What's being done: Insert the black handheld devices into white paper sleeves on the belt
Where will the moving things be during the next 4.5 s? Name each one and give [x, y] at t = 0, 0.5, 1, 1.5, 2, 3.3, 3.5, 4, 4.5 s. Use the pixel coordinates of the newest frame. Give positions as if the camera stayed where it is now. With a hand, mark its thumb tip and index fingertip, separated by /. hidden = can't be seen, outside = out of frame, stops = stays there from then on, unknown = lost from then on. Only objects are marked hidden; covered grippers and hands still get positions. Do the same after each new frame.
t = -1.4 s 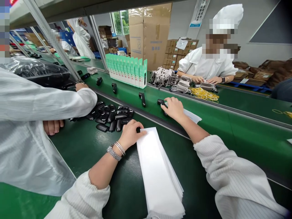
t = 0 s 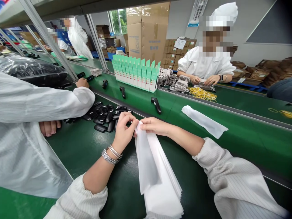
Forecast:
black handheld device: [156, 104] [162, 105] [159, 106] [151, 109] [143, 119] hidden hidden hidden hidden
black handheld device: [123, 92] [123, 92] [123, 92] [123, 92] [123, 92] [150, 100] [151, 108] [151, 111] hidden
white paper sleeve: [146, 157] [191, 117] stops
white paper sleeve: hidden [155, 172] [157, 169] [156, 169] [141, 168] [188, 119] stops
white paper sleeve: hidden hidden hidden hidden hidden [152, 171] [153, 170] [153, 169] [145, 164]
left hand: [137, 120]/[137, 123] [142, 133]/[141, 137] [143, 128]/[143, 132] [145, 128]/[141, 131] [143, 126]/[143, 128] [143, 128]/[141, 134] [144, 129]/[141, 132] [148, 132]/[143, 133] [135, 119]/[134, 125]
right hand: [138, 127]/[139, 130] [163, 108]/[165, 104] [164, 110]/[163, 105] [150, 109]/[156, 93] [141, 122]/[138, 118] [151, 104]/[151, 98] [148, 110]/[155, 96] [149, 112]/[157, 97] [138, 125]/[137, 130]

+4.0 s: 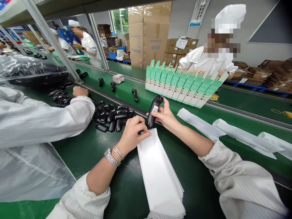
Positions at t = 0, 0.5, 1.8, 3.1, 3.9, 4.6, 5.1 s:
black handheld device: [135, 94] [135, 94] [150, 109] hidden hidden hidden hidden
black handheld device: [113, 86] [113, 86] [113, 86] [113, 86] [113, 86] [113, 86] [160, 105]
white paper sleeve: [157, 170] [151, 165] [283, 147] stops
white paper sleeve: hidden hidden [151, 164] [168, 112] [200, 120] stops
left hand: [150, 133]/[145, 134] [138, 120]/[137, 125] [146, 127]/[142, 130] [144, 132]/[144, 135] [146, 130]/[146, 133] stops
right hand: [151, 112]/[159, 97] [141, 126]/[139, 131] [149, 114]/[157, 97] [162, 100]/[162, 96] [159, 107]/[161, 100] [159, 108]/[160, 101] [160, 109]/[161, 101]

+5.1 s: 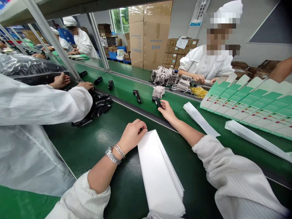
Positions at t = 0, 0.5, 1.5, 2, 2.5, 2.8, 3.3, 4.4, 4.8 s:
black handheld device: [158, 103] [164, 103] [151, 109] [147, 114] hidden hidden hidden hidden hidden
black handheld device: [137, 96] [137, 96] [137, 96] [137, 96] [137, 96] [137, 96] [168, 106] hidden hidden
black handheld device: [111, 85] [111, 85] [111, 85] [111, 85] [111, 85] [111, 85] [111, 85] [111, 85] [147, 98]
white paper sleeve: [158, 172] [158, 172] [154, 165] [151, 167] [135, 160] [162, 129] [233, 133] stops
white paper sleeve: hidden hidden hidden hidden hidden [154, 167] [154, 166] [166, 118] [197, 116]
white paper sleeve: hidden hidden hidden hidden hidden hidden hidden [154, 169] [152, 163]
left hand: [145, 129]/[146, 131] [144, 136]/[140, 138] [147, 126]/[143, 129] [149, 130]/[142, 132] [138, 120]/[138, 123] [138, 119]/[138, 123] [142, 125]/[141, 131] [142, 126]/[137, 127] [143, 128]/[138, 135]
right hand: [159, 108]/[160, 101] [168, 108]/[165, 103] [147, 112]/[155, 96] [146, 120]/[147, 102] [138, 121]/[137, 126] [153, 105]/[152, 109] [170, 110]/[170, 104] [153, 103]/[154, 108] [148, 102]/[149, 97]

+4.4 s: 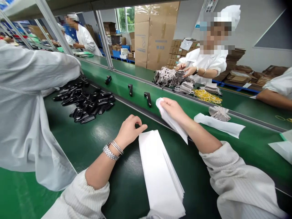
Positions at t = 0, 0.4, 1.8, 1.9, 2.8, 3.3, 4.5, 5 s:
black handheld device: [130, 90] [130, 90] [130, 90] [130, 90] [152, 112] hidden hidden hidden
white paper sleeve: [171, 120] [282, 144] stops
white paper sleeve: [158, 172] [157, 165] [264, 141] stops
white paper sleeve: hidden hidden [158, 168] [158, 168] [154, 162] [165, 125] [217, 124] [217, 124]
left hand: [146, 126]/[141, 128] [147, 129]/[142, 135] [146, 129]/[141, 129] [145, 129]/[142, 131] [150, 126]/[149, 128] [143, 119]/[143, 122] [149, 127]/[150, 130] [149, 128]/[150, 130]
right hand: [159, 104]/[159, 108] [152, 102]/[153, 97] [163, 99]/[162, 99] [156, 102]/[155, 96] [151, 117]/[153, 103] [160, 106]/[155, 111] [158, 118]/[155, 118] [158, 118]/[155, 118]

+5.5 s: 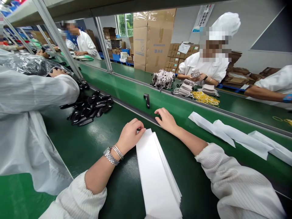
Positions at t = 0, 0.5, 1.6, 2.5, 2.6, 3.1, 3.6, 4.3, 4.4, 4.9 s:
black handheld device: [147, 100] [147, 100] [157, 107] [144, 115] [143, 120] hidden hidden hidden hidden hidden
white paper sleeve: [155, 172] [155, 172] [154, 171] [146, 165] [144, 162] [166, 120] [211, 122] stops
left hand: [144, 129]/[143, 132] [142, 131]/[140, 137] [143, 130]/[144, 133] [144, 126]/[144, 128] [142, 124]/[142, 127] [138, 122]/[139, 125] [142, 129]/[142, 131] [145, 131]/[144, 133] stops
right hand: [157, 118]/[155, 115] [157, 116]/[156, 106] [163, 110]/[161, 108] [143, 123]/[143, 111] [142, 121]/[139, 119] [160, 100]/[161, 106] [158, 113]/[155, 110] [155, 116]/[151, 108] [156, 114]/[157, 101] [161, 110]/[168, 100]

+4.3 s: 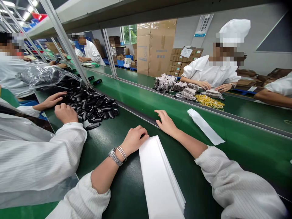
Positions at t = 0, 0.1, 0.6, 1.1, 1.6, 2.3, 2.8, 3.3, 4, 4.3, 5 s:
right hand: [158, 120]/[154, 111] [159, 118]/[160, 105] [164, 114]/[171, 104] [163, 115]/[168, 105] [163, 116]/[168, 106] [163, 116]/[167, 107] stops

